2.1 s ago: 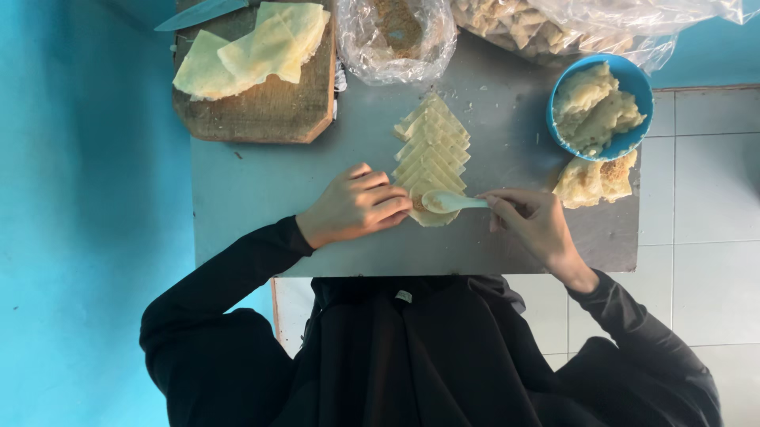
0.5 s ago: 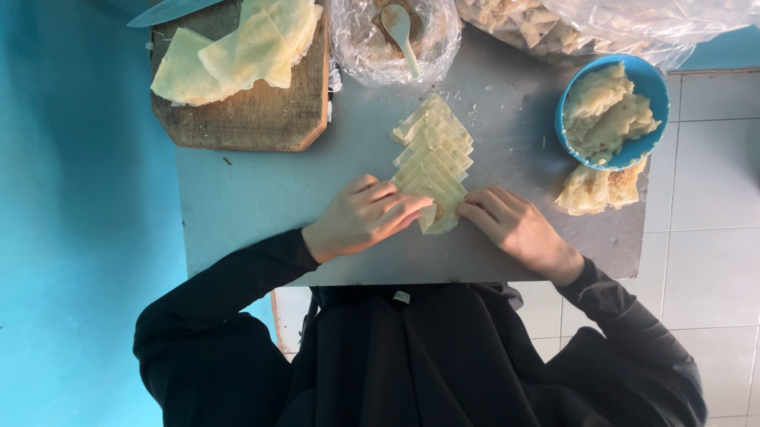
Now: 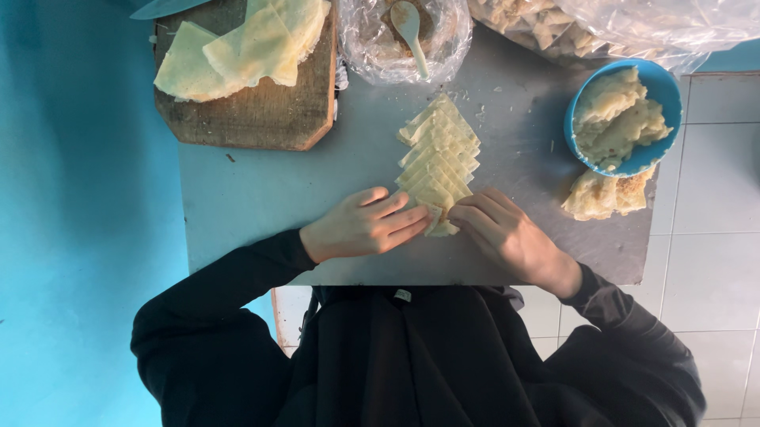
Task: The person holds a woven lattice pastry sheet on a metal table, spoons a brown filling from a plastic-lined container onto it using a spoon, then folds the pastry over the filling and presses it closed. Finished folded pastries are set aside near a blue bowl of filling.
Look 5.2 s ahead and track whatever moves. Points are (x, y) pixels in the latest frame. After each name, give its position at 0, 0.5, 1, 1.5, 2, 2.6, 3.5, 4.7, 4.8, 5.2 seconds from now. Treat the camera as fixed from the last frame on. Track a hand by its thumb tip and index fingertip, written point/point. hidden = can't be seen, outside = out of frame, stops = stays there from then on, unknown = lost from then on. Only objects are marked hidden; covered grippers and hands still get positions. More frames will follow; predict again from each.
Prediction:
thin pale yellow pastry wrapper: (439, 213) (433, 214) (431, 214) (434, 216) (434, 214) (434, 209) (430, 208) (430, 203) stops
left hand: (407, 223)/(425, 216) (412, 233)/(419, 219) (411, 234)/(418, 217) (408, 230)/(417, 214) (425, 231)/(420, 210) (419, 215)/(421, 197) (408, 223)/(415, 211) (414, 214)/(413, 201) (416, 215)/(413, 201) (418, 207)/(407, 200)
right hand: (465, 231)/(455, 215) (458, 245)/(442, 218) (456, 245)/(438, 216) (469, 246)/(442, 235) (451, 228)/(447, 215) (449, 221)/(449, 212) (457, 228)/(443, 212) (450, 216)/(450, 202) (449, 212)/(452, 199) (449, 203)/(465, 194)

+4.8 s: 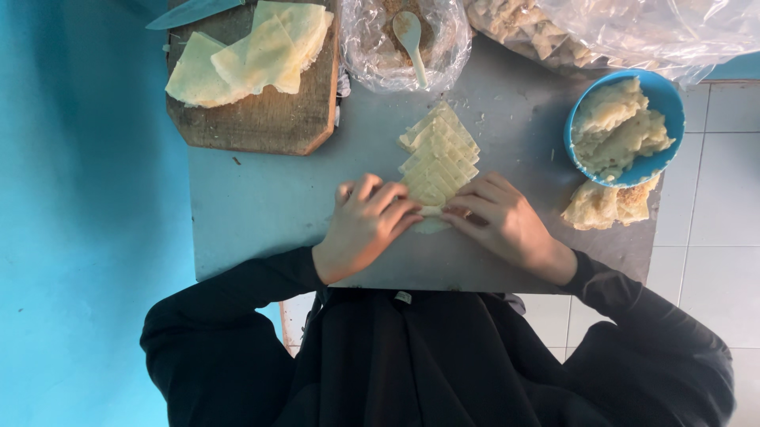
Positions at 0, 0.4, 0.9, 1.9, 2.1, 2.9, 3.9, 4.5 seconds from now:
thin pale yellow pastry wrapper: (431, 208) (432, 204) (432, 205) (434, 197) (433, 194) (431, 195) (462, 189) outside
left hand: (417, 219)/(414, 206) (419, 212)/(409, 205) (410, 215)/(425, 199) (422, 206)/(424, 190) (424, 203)/(422, 187) (420, 202)/(421, 186) (410, 207)/(419, 195) (401, 231)/(416, 212)
right hand: (449, 218)/(453, 205) (450, 209)/(467, 200) (444, 217)/(440, 199) (446, 209)/(439, 191) (443, 203)/(439, 186) (441, 206)/(441, 191) (475, 187)/(456, 178) outside

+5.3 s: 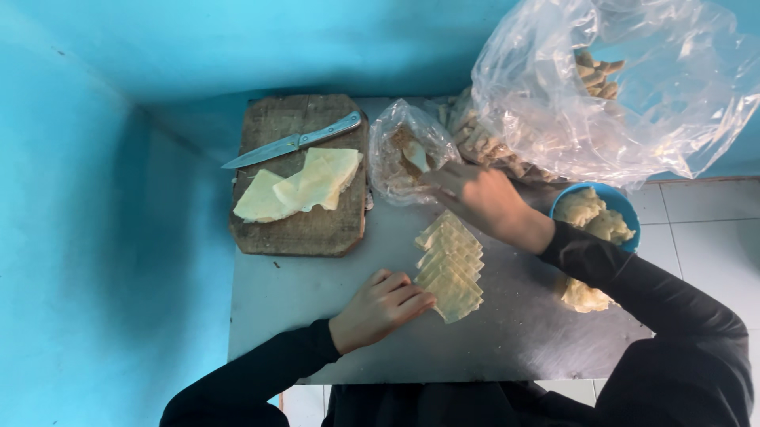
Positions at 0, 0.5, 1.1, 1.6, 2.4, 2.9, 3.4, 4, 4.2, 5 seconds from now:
small pale plastic spoon: (420, 163) (431, 167) (434, 167) (457, 212) (467, 285) (466, 294) (470, 290) (470, 296) (461, 308) (440, 166)
right hand: (435, 195)/(426, 175) (466, 186)/(452, 172) (475, 172)/(457, 162) (506, 212)/(484, 207) (512, 289)/(500, 275) (513, 317)/(506, 302) (517, 318)/(509, 303) (510, 332)/(504, 318) (505, 343)/(492, 330) (476, 203)/(467, 180)

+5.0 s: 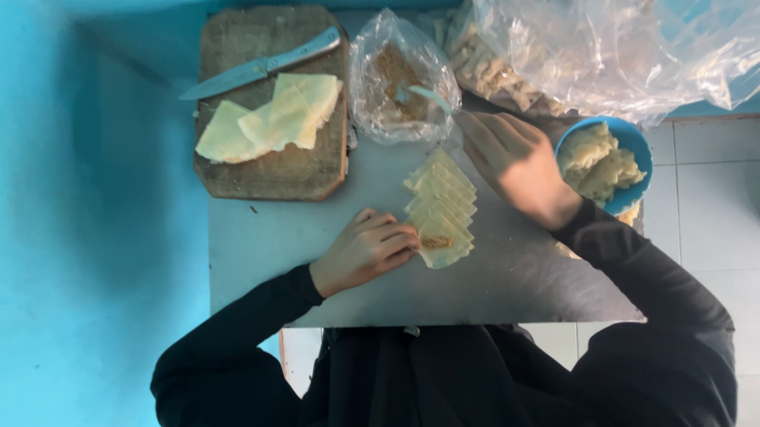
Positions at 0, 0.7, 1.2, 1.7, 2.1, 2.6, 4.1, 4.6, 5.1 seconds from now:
small pale plastic spoon: (432, 97) (435, 94) (475, 187) (452, 240) (471, 228) (470, 225) (417, 111) stops
left hand: (412, 255)/(413, 245) (411, 258)/(415, 248) (407, 253)/(411, 244) (410, 250)/(413, 241) (411, 251)/(412, 241) (413, 249)/(414, 239) (415, 249)/(428, 241) stops
right hand: (472, 143)/(464, 115) (479, 97)/(473, 82) (532, 184)/(521, 173) (500, 274)/(490, 256) (519, 250)/(515, 234) (525, 233)/(514, 220) (482, 255)/(466, 239) (467, 263)/(449, 242) (465, 270)/(450, 242)

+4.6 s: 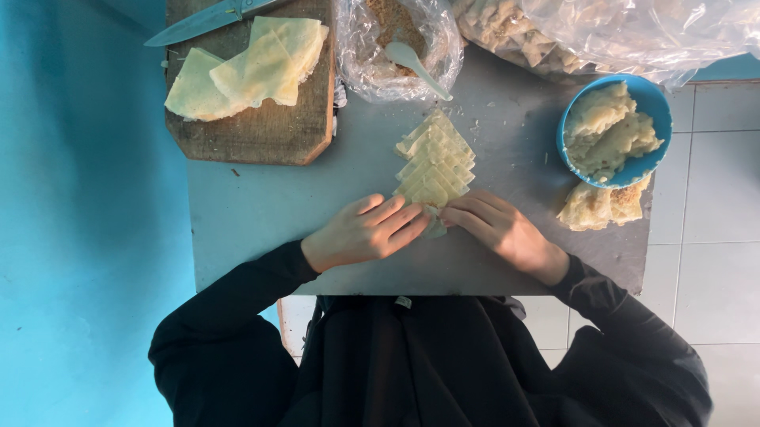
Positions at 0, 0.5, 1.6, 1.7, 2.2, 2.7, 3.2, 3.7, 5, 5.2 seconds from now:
left hand: (407, 223)/(422, 212) (417, 234)/(421, 214) (404, 228)/(416, 215) (407, 230)/(419, 212) (425, 230)/(417, 215) (413, 216)/(416, 207) (411, 228)/(415, 209) (410, 224)/(413, 209) (420, 210)/(414, 202) (418, 205)/(411, 198)
right hand: (462, 235)/(445, 212) (461, 242)/(446, 213) (466, 240)/(441, 229) (466, 239)/(447, 220) (447, 216)/(446, 203) (450, 224)/(440, 207) (442, 223)/(440, 208) (439, 224)/(439, 208) (445, 209)/(444, 192) (447, 210)/(443, 199)

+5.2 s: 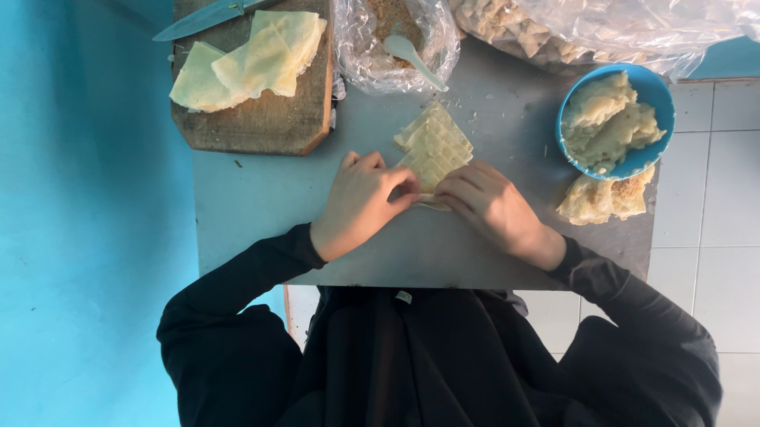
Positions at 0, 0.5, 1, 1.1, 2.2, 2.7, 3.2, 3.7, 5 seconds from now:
thin pale yellow pastry wrapper: (429, 196) (427, 196) (427, 192) (427, 190) (426, 183) (433, 172) (429, 168) (426, 161) hidden
left hand: (418, 199)/(411, 192) (411, 209)/(416, 192) (417, 198)/(410, 189) (417, 196)/(408, 189) (419, 190)/(410, 184) (422, 186)/(431, 162) (416, 181)/(419, 166) (401, 218)/(404, 188) (397, 211)/(406, 198)
right hand: (447, 204)/(442, 193) (453, 217)/(436, 194) (443, 198)/(436, 185) (444, 195)/(442, 181) (446, 195)/(435, 180) (448, 191)/(433, 175) (447, 183)/(436, 167) (439, 172)/(440, 152) (454, 114)/(449, 70)

